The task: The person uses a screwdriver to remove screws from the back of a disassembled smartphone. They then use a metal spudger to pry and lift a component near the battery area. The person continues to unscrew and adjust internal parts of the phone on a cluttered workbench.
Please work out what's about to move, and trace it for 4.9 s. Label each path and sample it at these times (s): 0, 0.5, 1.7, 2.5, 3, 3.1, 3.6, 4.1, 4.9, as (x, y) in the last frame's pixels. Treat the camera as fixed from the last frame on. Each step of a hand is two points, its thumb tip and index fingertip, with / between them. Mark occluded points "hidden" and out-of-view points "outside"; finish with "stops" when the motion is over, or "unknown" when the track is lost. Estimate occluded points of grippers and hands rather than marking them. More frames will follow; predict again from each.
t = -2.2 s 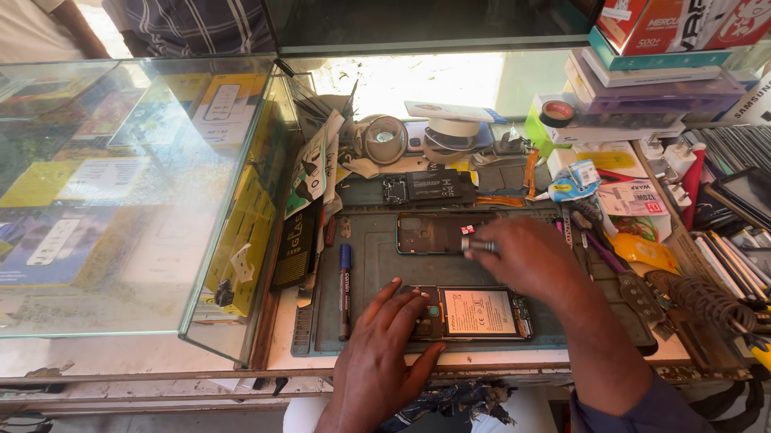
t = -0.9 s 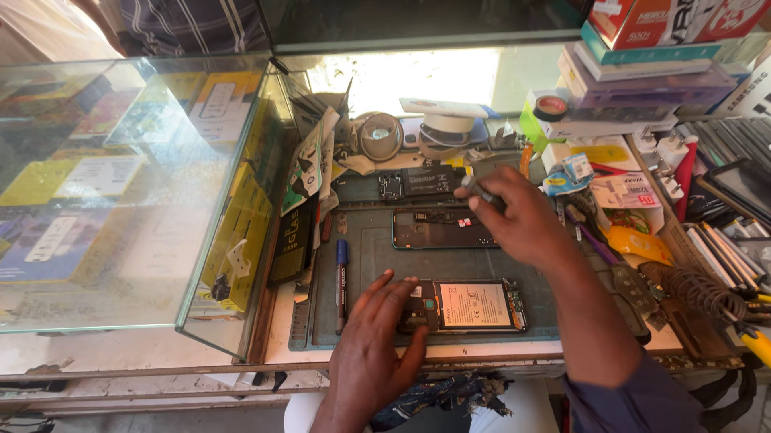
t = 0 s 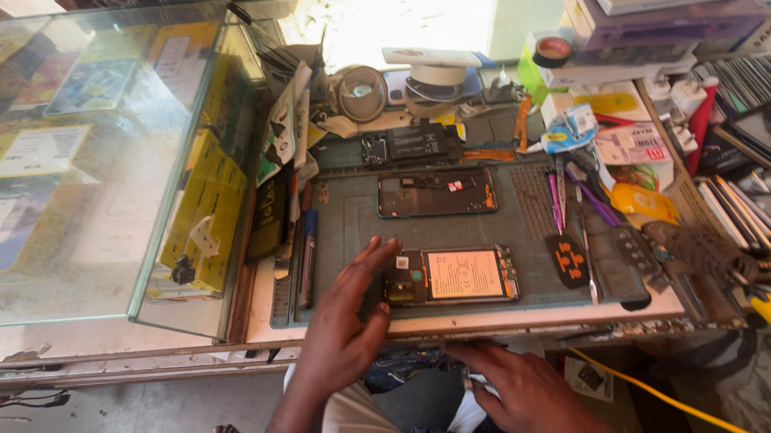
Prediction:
grey precision screwdriver: (472, 384) (454, 392) outside (544, 245) (527, 231) (524, 225) (541, 212) (464, 193) (439, 226)
wooden drawer: (452, 337) (466, 334) (467, 394) (445, 346) stops
left hand: (375, 310)/(389, 245) (394, 298)/(397, 261) (390, 359)/(401, 307) (369, 416)/(380, 394) unknown
right hand: (475, 394)/(449, 346) (459, 396)/(449, 359) outside/(444, 416) (540, 260)/(538, 213) (522, 240)/(520, 206) (518, 236)/(515, 199) (525, 221)/(539, 196) (457, 212)/(464, 177) (433, 241)/(423, 195)

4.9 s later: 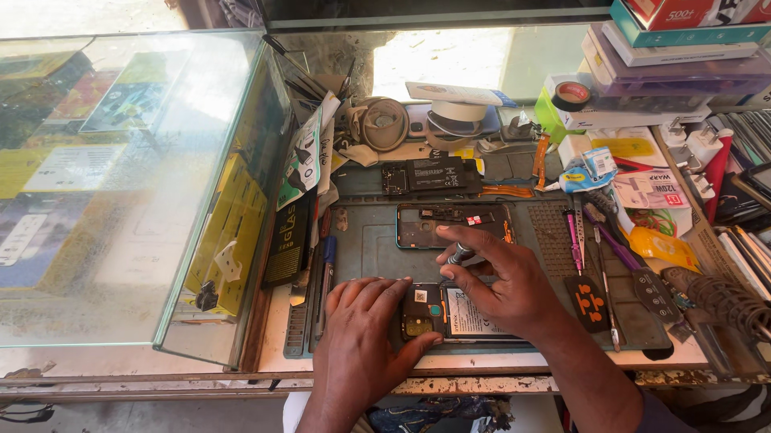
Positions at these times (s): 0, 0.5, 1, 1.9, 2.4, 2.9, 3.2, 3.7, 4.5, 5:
grey precision screwdriver: (455, 259) (448, 261) (447, 249) (445, 242) (449, 249) (452, 253) (451, 257) (454, 256) (457, 250) (457, 250)
left hand: (435, 339)/(402, 279) (436, 333)/(406, 280) (433, 334)/(406, 282) (433, 331)/(405, 280) (437, 336)/(406, 284) (437, 335)/(408, 281) (438, 335)/(408, 283) (439, 335)/(408, 283) (418, 311)/(410, 280) (424, 307)/(405, 253)
right hand: (448, 274)/(441, 228) (435, 280)/(439, 236) (436, 265)/(427, 224) (438, 262)/(413, 215) (450, 270)/(420, 221) (460, 267)/(425, 222) (461, 267)/(424, 223) (472, 267)/(428, 219) (469, 270)/(433, 225) (471, 258)/(435, 223)

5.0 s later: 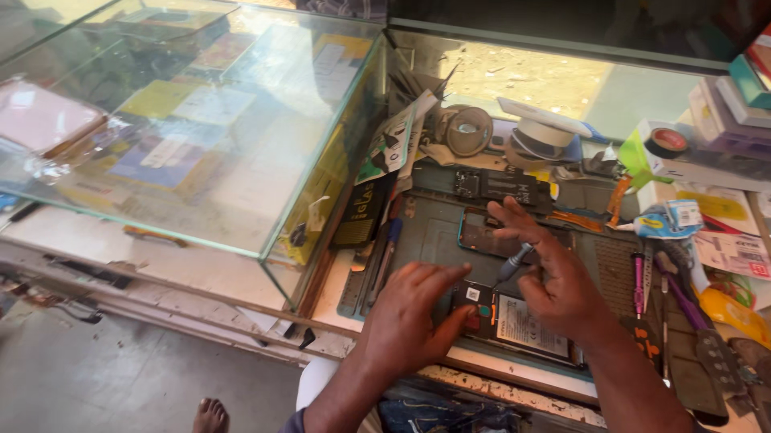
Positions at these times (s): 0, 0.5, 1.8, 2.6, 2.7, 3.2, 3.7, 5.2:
grey precision screwdriver: (511, 265) (516, 264) (516, 261) (520, 259) (519, 255) (518, 258) (511, 256) (504, 301)
left hand: (469, 308)/(464, 252) (479, 226)/(464, 172) (470, 304)/(463, 277) (462, 303)/(460, 277) (461, 301)/(460, 276) (460, 304)/(458, 277) (454, 303)/(452, 278) (431, 301)/(443, 274)
right hand: (522, 277)/(497, 233) (525, 270)/(498, 235) (518, 278)/(507, 216) (496, 277)/(508, 217) (504, 273)/(516, 211) (517, 275)/(528, 210) (506, 275)/(521, 216) (490, 323)/(496, 267)

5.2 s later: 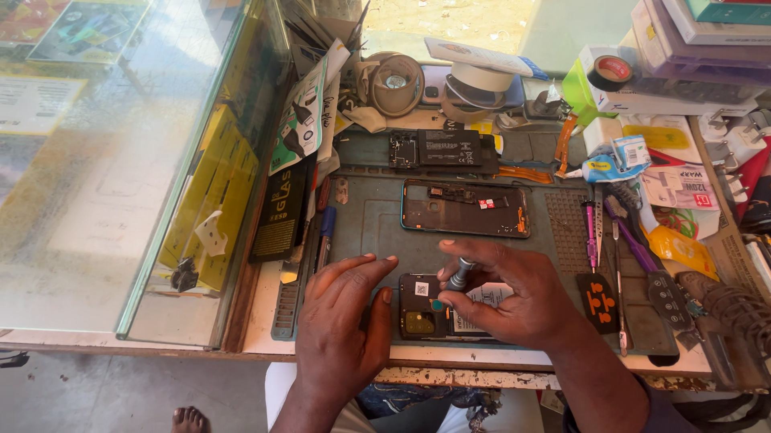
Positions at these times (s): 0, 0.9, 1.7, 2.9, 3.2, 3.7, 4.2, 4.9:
left hand: (382, 291)/(390, 260) (388, 286)/(392, 257) (400, 262)/(385, 202) (397, 273)/(396, 253) (398, 273)/(396, 254) (399, 274)/(398, 256) stops
right hand: (448, 300)/(446, 243) (463, 296)/(446, 263) (464, 279)/(443, 241) (470, 277)/(437, 252) (467, 282)/(440, 257) (461, 282)/(440, 259) (469, 274)/(444, 254) (468, 292)/(449, 257)

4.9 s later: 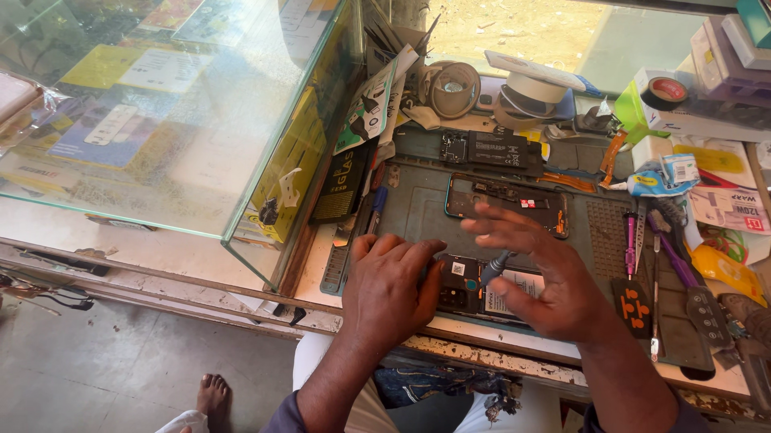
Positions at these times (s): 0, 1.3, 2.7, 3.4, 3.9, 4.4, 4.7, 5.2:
grey precision screwdriver: (494, 268) (596, 182) (504, 285) (511, 298) (508, 295) (505, 291) stops
right hand: (500, 285)/(487, 246) (581, 188)/(596, 172) (488, 304)/(506, 246) (481, 314)/(517, 266) (489, 314)/(504, 263) (509, 304)/(506, 261) (506, 308)/(501, 265) (502, 305)/(500, 259)

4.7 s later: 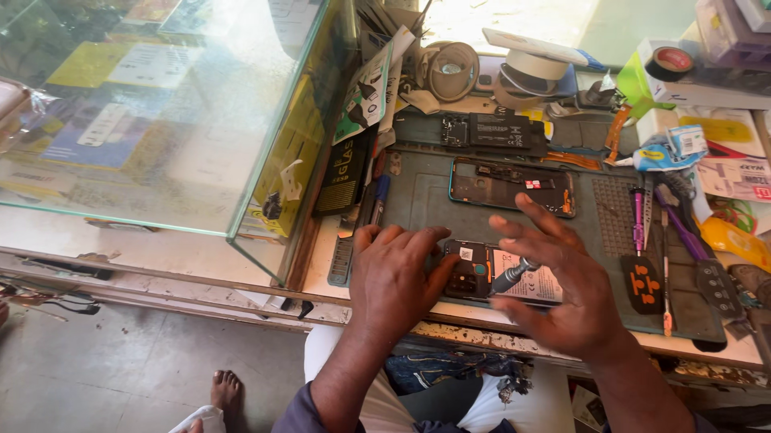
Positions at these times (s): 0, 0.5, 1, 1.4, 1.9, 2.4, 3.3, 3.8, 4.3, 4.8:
grey precision screwdriver: (510, 277) (511, 273) (509, 277) (510, 276) (513, 273) (516, 273) (517, 263) (527, 267) (525, 270) (515, 275)
right hand: (515, 291)/(509, 248) (511, 288)/(508, 242) (515, 294)/(506, 256) (520, 283)/(506, 247) (529, 287)/(517, 238) (531, 279)/(515, 236) (509, 276)/(516, 224) (522, 269)/(522, 236) (526, 272)/(524, 235) (515, 283)/(510, 236)

